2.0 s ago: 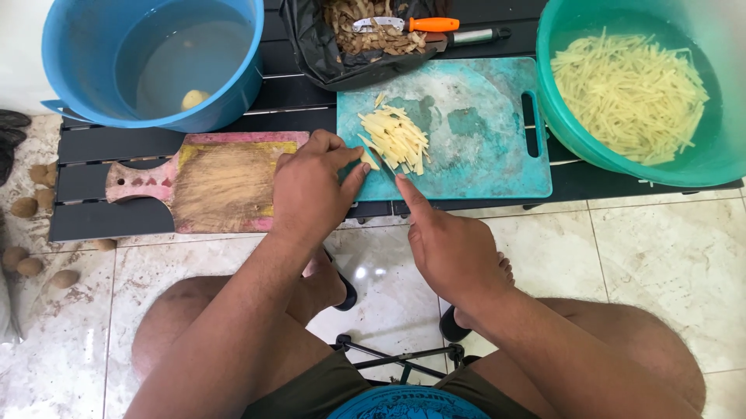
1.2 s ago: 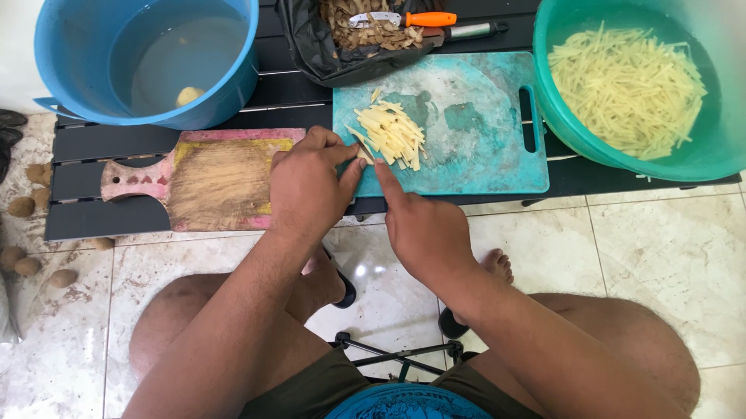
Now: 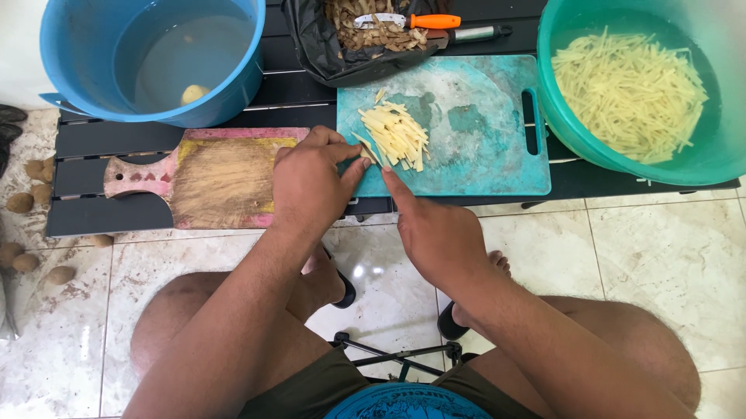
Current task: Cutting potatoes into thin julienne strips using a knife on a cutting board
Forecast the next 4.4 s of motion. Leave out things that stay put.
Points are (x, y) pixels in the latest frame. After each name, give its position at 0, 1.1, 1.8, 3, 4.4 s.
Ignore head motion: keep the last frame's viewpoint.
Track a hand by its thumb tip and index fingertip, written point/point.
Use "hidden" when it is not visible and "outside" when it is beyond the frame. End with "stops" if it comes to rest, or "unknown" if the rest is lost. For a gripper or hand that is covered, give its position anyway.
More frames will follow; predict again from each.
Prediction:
small knife with yellow-orange handle: (379, 164) (387, 171) stops
right hand: (406, 217)/(386, 175) (414, 219)/(398, 174) (417, 223)/(396, 178) (417, 233)/(401, 188) (414, 229)/(397, 181)

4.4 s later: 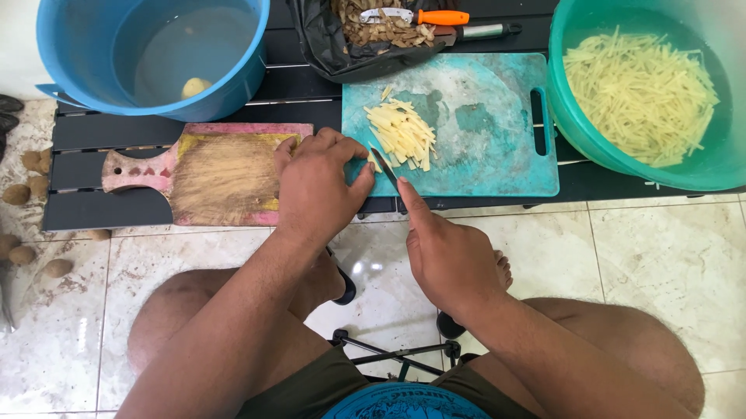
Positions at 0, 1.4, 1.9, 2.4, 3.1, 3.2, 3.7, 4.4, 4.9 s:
small knife with yellow-orange handle: (392, 176) (389, 176) (377, 164) (389, 176) (378, 167) (380, 168) (387, 174) (383, 172) (375, 164)
right hand: (419, 230)/(401, 180) (414, 231)/(397, 181) (401, 218)/(385, 168) (414, 229)/(397, 182) (399, 220)/(386, 173) (403, 218)/(391, 172) (411, 223)/(394, 177) (410, 225)/(392, 177) (400, 219)/(383, 171)

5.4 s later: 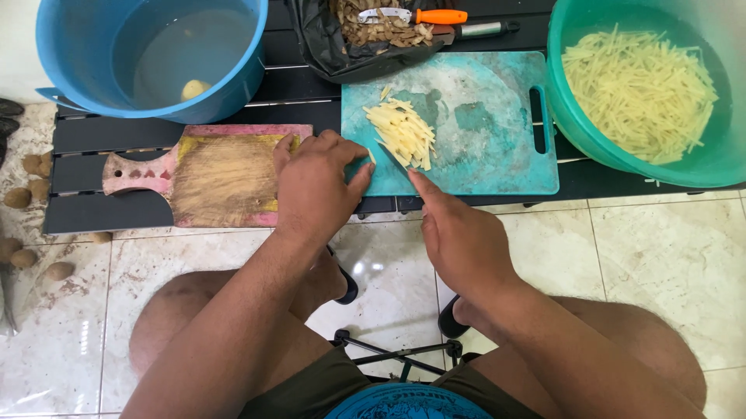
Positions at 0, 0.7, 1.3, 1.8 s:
small knife with yellow-orange handle: (403, 170) (408, 174) (413, 189) (429, 187)
left hand: (368, 166)/(364, 157) (385, 178)/(392, 162) (379, 178)/(397, 165) (393, 194)/(417, 182)
right hand: (429, 216)/(410, 170) (427, 209)/(415, 174) (434, 222)/(421, 195) (440, 214)/(433, 186)

